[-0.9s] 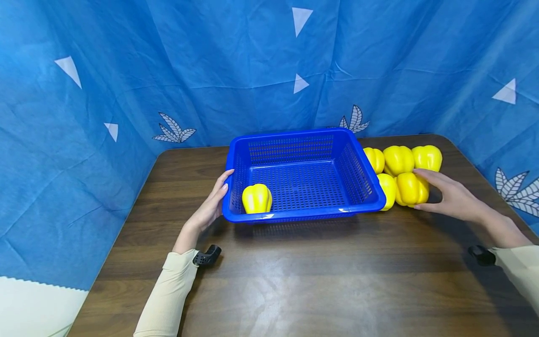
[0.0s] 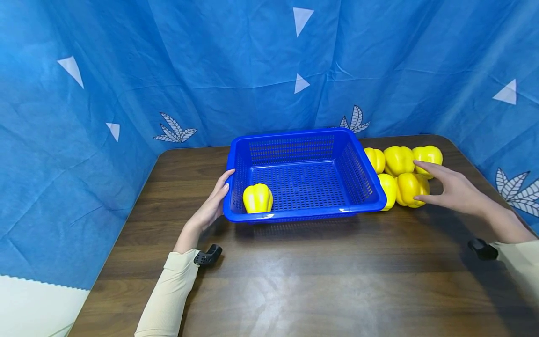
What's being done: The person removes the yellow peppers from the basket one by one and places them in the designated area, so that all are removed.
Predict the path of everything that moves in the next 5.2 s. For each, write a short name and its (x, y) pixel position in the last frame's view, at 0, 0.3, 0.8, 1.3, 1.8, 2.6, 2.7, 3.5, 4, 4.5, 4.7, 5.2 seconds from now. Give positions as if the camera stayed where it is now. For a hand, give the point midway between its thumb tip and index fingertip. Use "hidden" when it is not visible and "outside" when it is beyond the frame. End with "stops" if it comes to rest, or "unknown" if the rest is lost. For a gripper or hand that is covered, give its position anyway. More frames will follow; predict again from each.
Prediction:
right hand: (419, 181) (414, 176) (399, 173) (383, 169) (367, 165) (344, 160) (341, 161) (319, 161) (305, 159) (291, 160) (287, 162) (280, 168)

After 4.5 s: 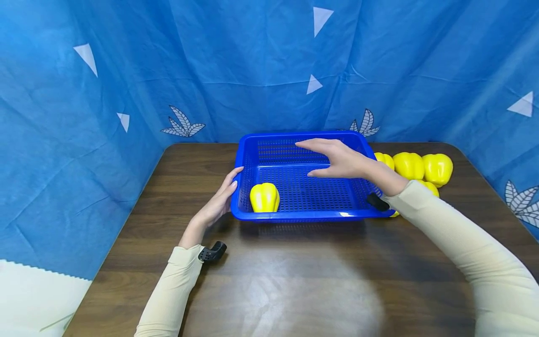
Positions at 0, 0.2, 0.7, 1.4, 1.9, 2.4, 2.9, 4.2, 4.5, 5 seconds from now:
yellow bell pepper: (264, 198) (264, 198) (264, 198) (264, 198) (264, 198) (264, 198) (264, 198) (268, 196) (270, 194) (279, 186)
right hand: (302, 161) (298, 163) (290, 168) (275, 185) (268, 191) (264, 196) (263, 201) (266, 199) (268, 195) (278, 187)

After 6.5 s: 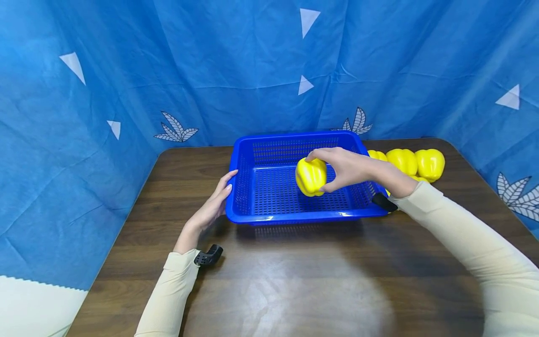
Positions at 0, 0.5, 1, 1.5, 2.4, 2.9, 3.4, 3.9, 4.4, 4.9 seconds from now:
yellow bell pepper: (312, 176) (322, 172) (332, 169) (339, 167) (355, 165) (366, 166) (374, 166) (388, 165) (401, 169) (414, 174)
right hand: (314, 177) (327, 172) (337, 169) (344, 167) (362, 166) (372, 166) (384, 166) (399, 166) (411, 170) (423, 174)

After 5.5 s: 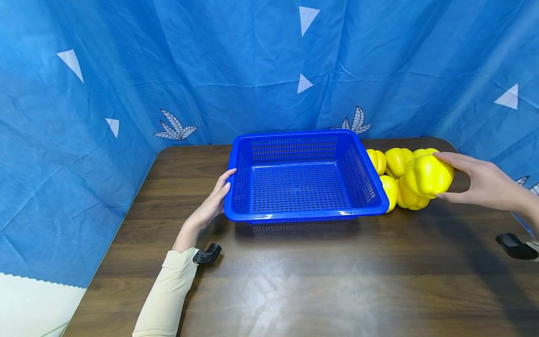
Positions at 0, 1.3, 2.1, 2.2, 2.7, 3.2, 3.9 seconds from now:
yellow bell pepper: (429, 176) (459, 192) (448, 197) stops
right hand: (441, 175) (470, 193) (454, 195) (453, 194) stops

